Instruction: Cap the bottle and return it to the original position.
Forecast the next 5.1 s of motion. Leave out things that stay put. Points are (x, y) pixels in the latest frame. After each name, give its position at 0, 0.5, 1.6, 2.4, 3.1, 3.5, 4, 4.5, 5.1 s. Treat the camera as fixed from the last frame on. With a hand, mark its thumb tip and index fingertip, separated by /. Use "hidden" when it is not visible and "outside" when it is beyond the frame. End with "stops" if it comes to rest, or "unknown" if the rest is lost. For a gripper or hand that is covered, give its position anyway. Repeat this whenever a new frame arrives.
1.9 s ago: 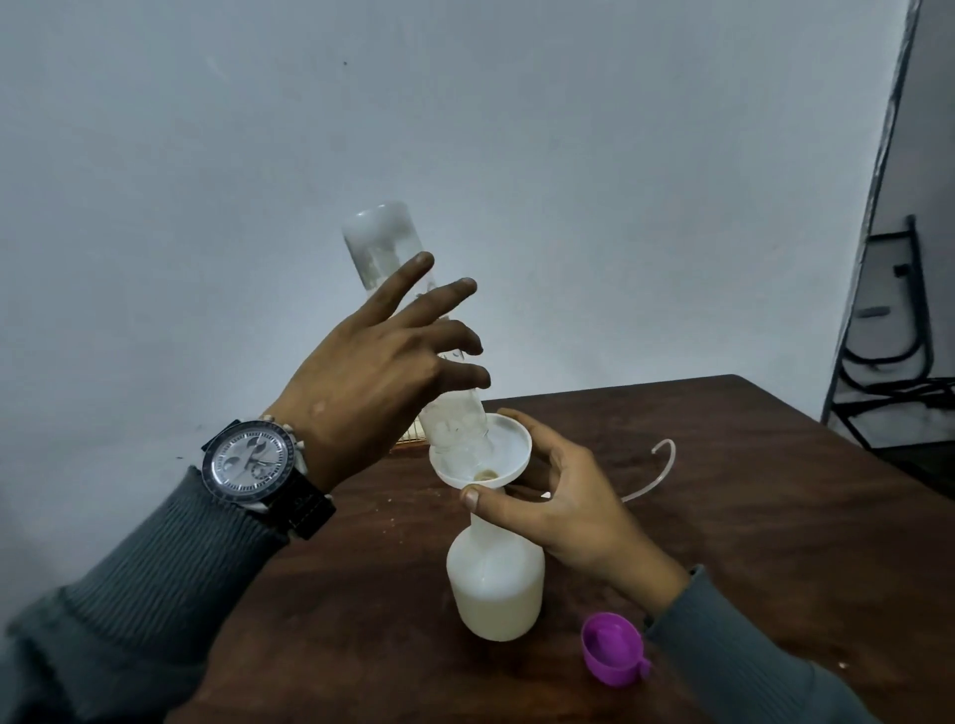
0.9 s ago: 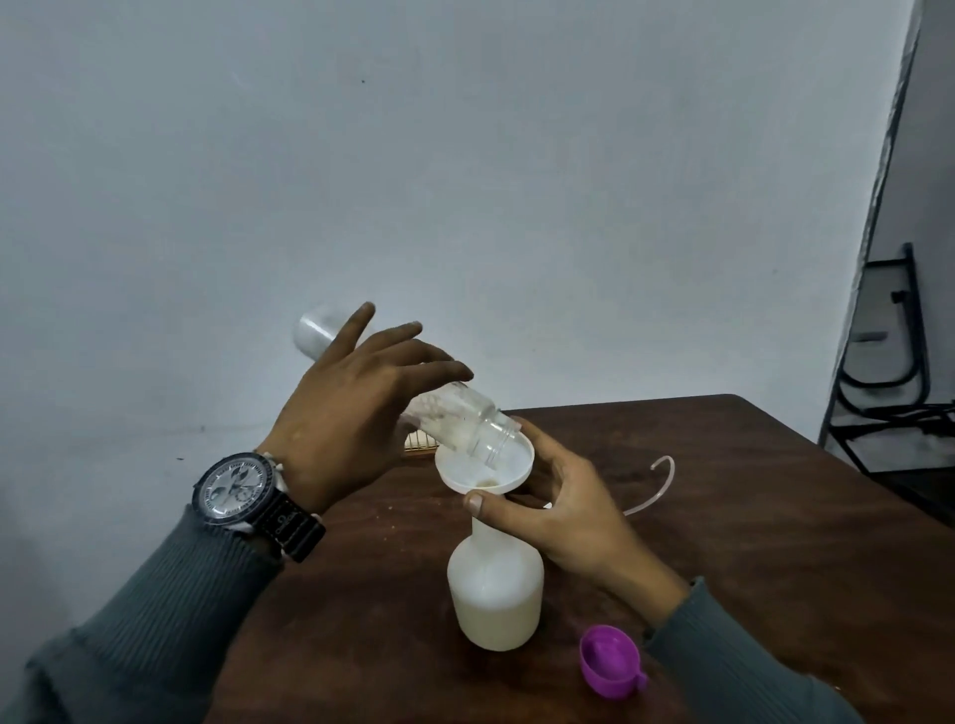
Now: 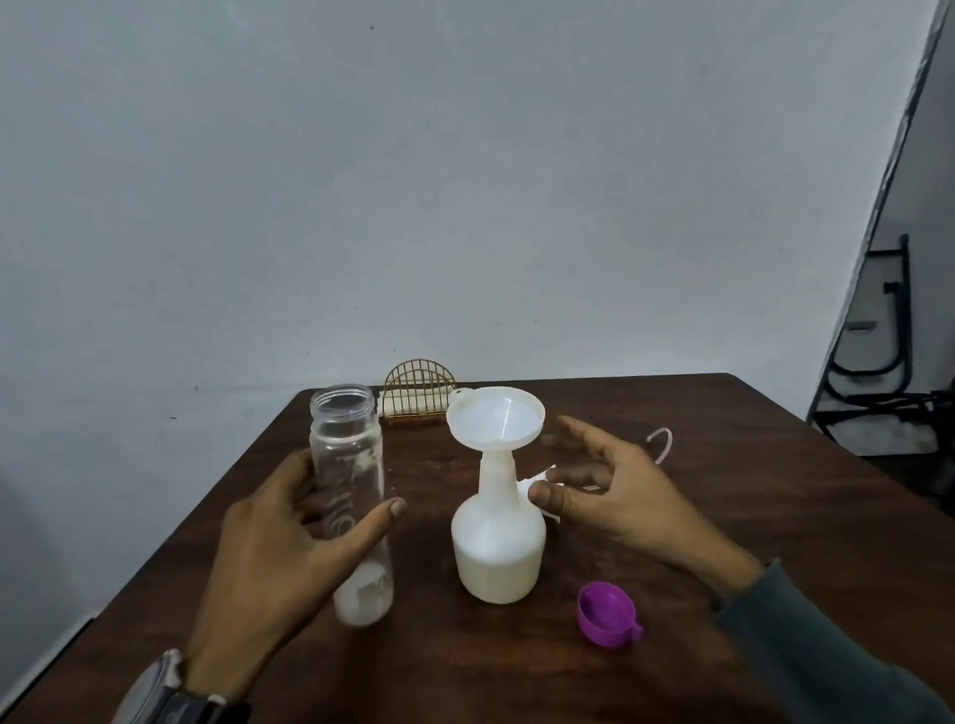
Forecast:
clear plastic bottle: (352, 511) (419, 570) (525, 589) (531, 598) (533, 597) (529, 595) (524, 590) stops
purple bottle cap: (607, 614) (605, 612) (586, 427) (524, 502) (525, 490) (521, 494) (515, 494) (513, 491) (507, 494)
left hand: (404, 521)/(363, 463) (472, 600)/(430, 522) (563, 621)/(517, 534) (564, 617)/(534, 541) (564, 606)/(536, 521) (554, 606)/(528, 520) (542, 620)/(502, 524) (541, 620)/(499, 528) (521, 609)/(503, 522)
right hand: (530, 503)/(551, 411) (573, 634)/(576, 546) (570, 455)/(610, 409) (494, 548)/(536, 447) (522, 505)/(522, 458) (519, 510)/(512, 409) (488, 525)/(527, 412) (519, 518)/(528, 402) (486, 529)/(522, 416)

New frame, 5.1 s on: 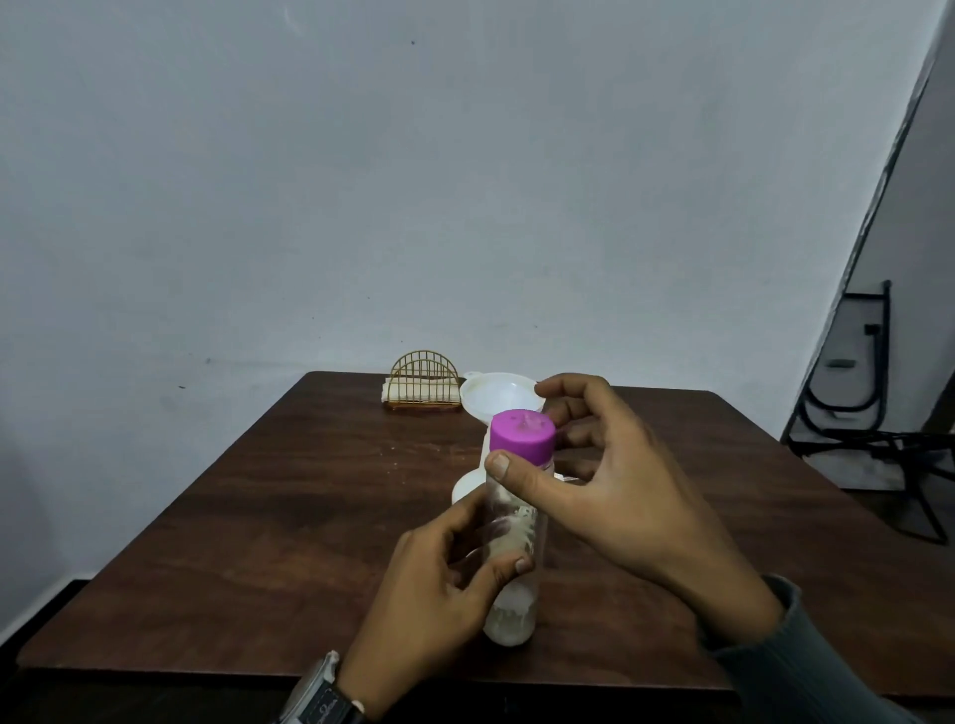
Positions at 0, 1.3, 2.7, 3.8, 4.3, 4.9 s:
clear plastic bottle: (515, 537) (515, 536) (551, 558) (575, 345) stops
purple bottle cap: (522, 436) (526, 438) (557, 453) (589, 301) (577, 303) (580, 303)
left hand: (514, 558)/(505, 483) (513, 554)/(502, 480) (545, 576)/(523, 485) (441, 451)/(450, 436) (432, 458)/(450, 423) (435, 459)/(452, 439)
right hand: (499, 470)/(532, 389) (498, 476)/(538, 389) (523, 529)/(535, 430) (565, 321)/(590, 308) (556, 329)/(577, 322) (559, 340)/(587, 326)

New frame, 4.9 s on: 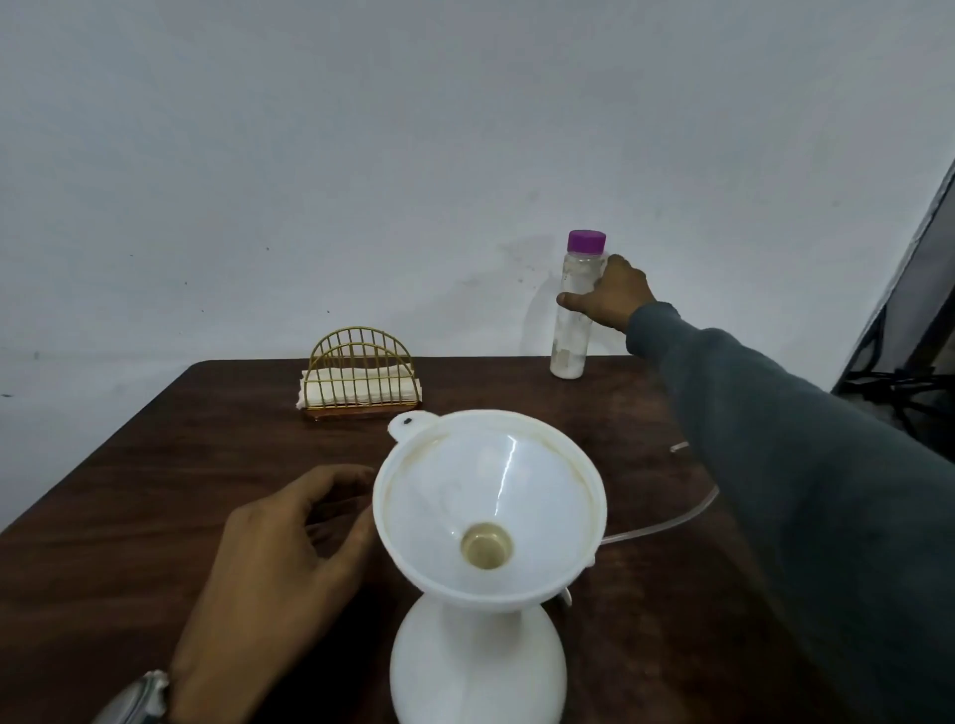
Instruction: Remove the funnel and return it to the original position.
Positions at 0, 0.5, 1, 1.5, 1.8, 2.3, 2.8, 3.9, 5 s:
clear plastic bottle: (575, 312) (622, 319) stops
white funnel: (489, 511) (489, 511) (470, 505) (510, 453) (564, 471) hidden hidden (617, 368) (758, 477)
left hand: (366, 540)/(387, 525) (385, 515)/(383, 468) (386, 588)/(387, 545) (380, 590)/(384, 549) (376, 592)/(385, 552) (377, 591)/(387, 553) (360, 563)/(368, 528) (405, 490)/(413, 456) (328, 616)/(384, 548)
right hand: (558, 298)/(595, 276) (522, 230)/(560, 202) (341, 711)/(396, 369) (439, 571)/(416, 246) (464, 582)/(473, 264) outside/(518, 310) (679, 550)/(602, 270) (600, 386)/(656, 360) (596, 575)/(562, 560)

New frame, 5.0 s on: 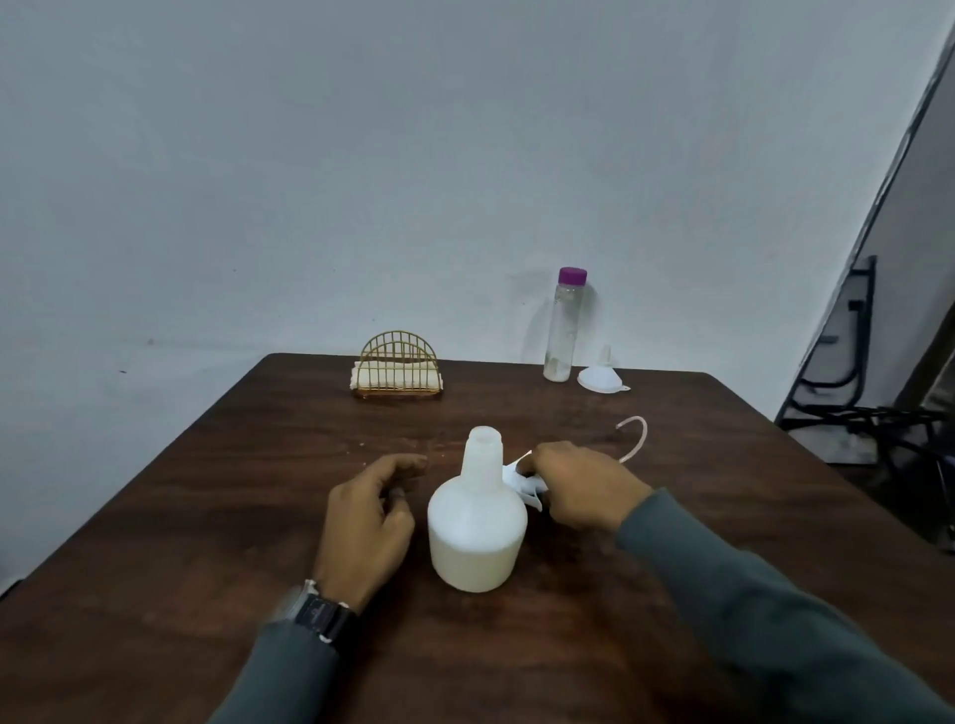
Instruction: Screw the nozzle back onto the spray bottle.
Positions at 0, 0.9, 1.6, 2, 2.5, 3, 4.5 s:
white spray nozzle with tube: (525, 484) (600, 108) (502, 129) (365, 110) (461, 231) (479, 371) (485, 400)
left hand: (388, 497)/(423, 459) (496, 567)/(431, 435) (500, 571)/(429, 435) stops
right hand: (557, 495)/(536, 489) (624, 179)/(589, 146) (561, 193)/(509, 166) (427, 180)/(380, 148) (476, 286)/(456, 255) (490, 413)/(477, 375) (461, 448)/(527, 329)

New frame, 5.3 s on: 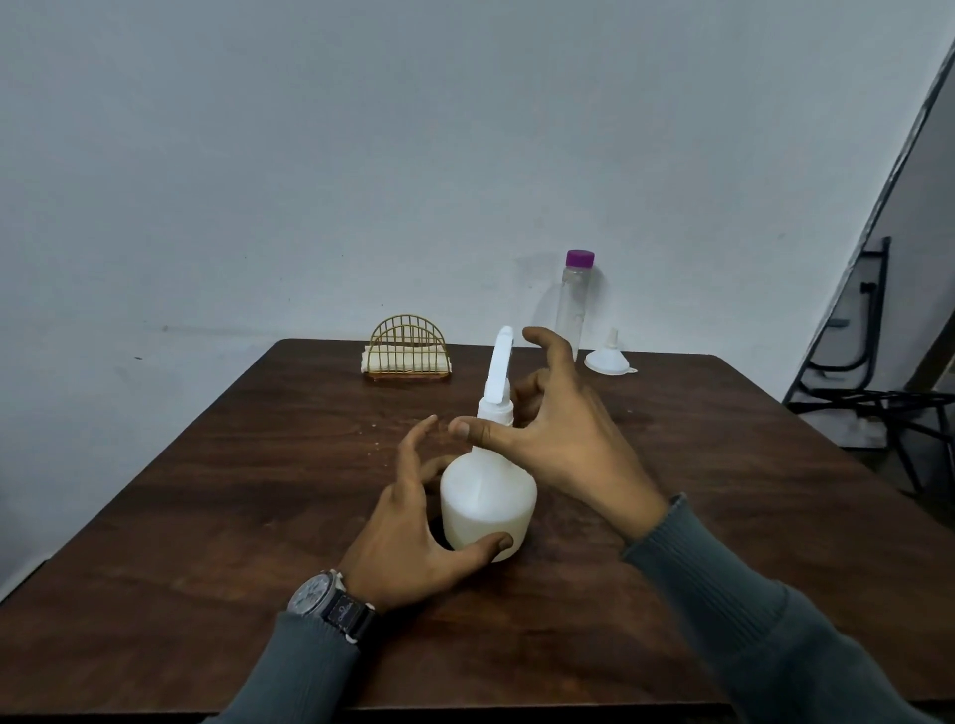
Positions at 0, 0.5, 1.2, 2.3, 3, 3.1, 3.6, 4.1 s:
white spray nozzle with tube: (498, 379) (495, 376) (497, 376) (496, 395) (502, 399) (482, 384) (483, 389) (516, 388)
left hand: (507, 543)/(437, 413) (508, 542)/(437, 412) (508, 544)/(437, 412) (516, 433)/(436, 365) (520, 439)/(413, 366) (520, 436)/(414, 366) (518, 438)/(417, 366) (516, 442)/(436, 373)
right hand: (449, 421)/(525, 320) (468, 410)/(525, 318) (471, 423)/(501, 308) (543, 300)/(491, 324) (495, 281)/(486, 327) (474, 279)/(450, 320) (486, 280)/(465, 323) (522, 340)/(514, 357)

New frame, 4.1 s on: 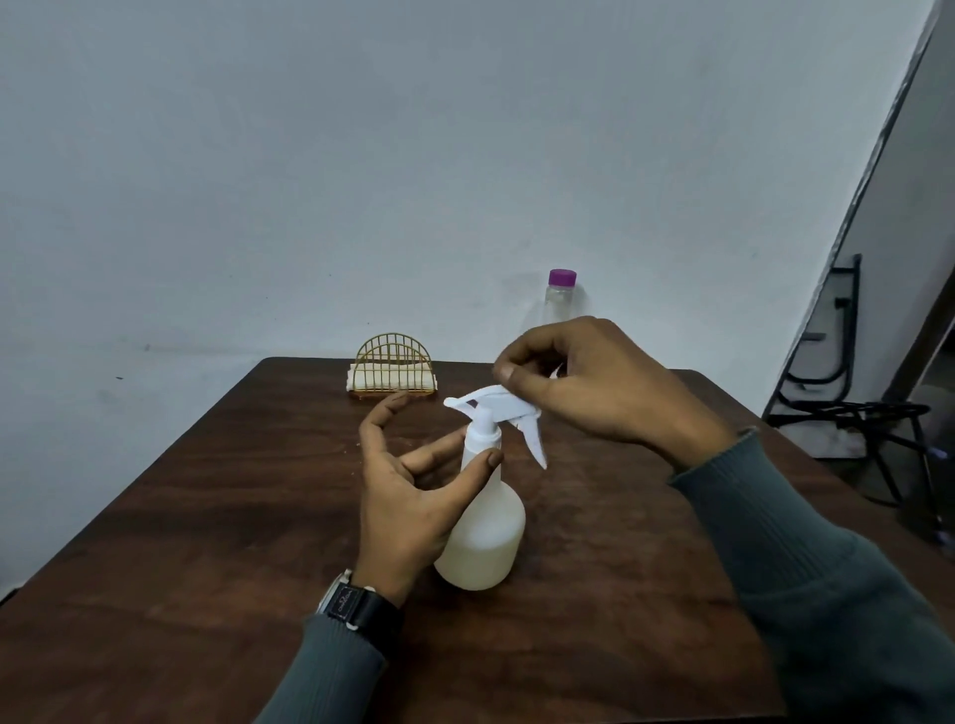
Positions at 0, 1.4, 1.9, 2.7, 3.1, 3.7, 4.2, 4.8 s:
white spray nozzle with tube: (495, 409) (495, 406) (469, 396) (478, 396) (484, 421) (487, 418) (487, 423) (480, 417)
left hand: (497, 462)/(418, 395) (496, 467)/(433, 416) (501, 470)/(442, 415) (494, 466)/(436, 418) (490, 471)/(436, 426) (505, 511)/(431, 434) (511, 507)/(433, 431) (514, 544)/(432, 443)
right hand: (501, 362)/(493, 378) (498, 339)/(486, 365) (462, 390)/(498, 404) (498, 383)/(459, 382) (495, 335)/(481, 377) (484, 457)/(485, 370) (450, 465)/(487, 370) (473, 471)/(515, 393)

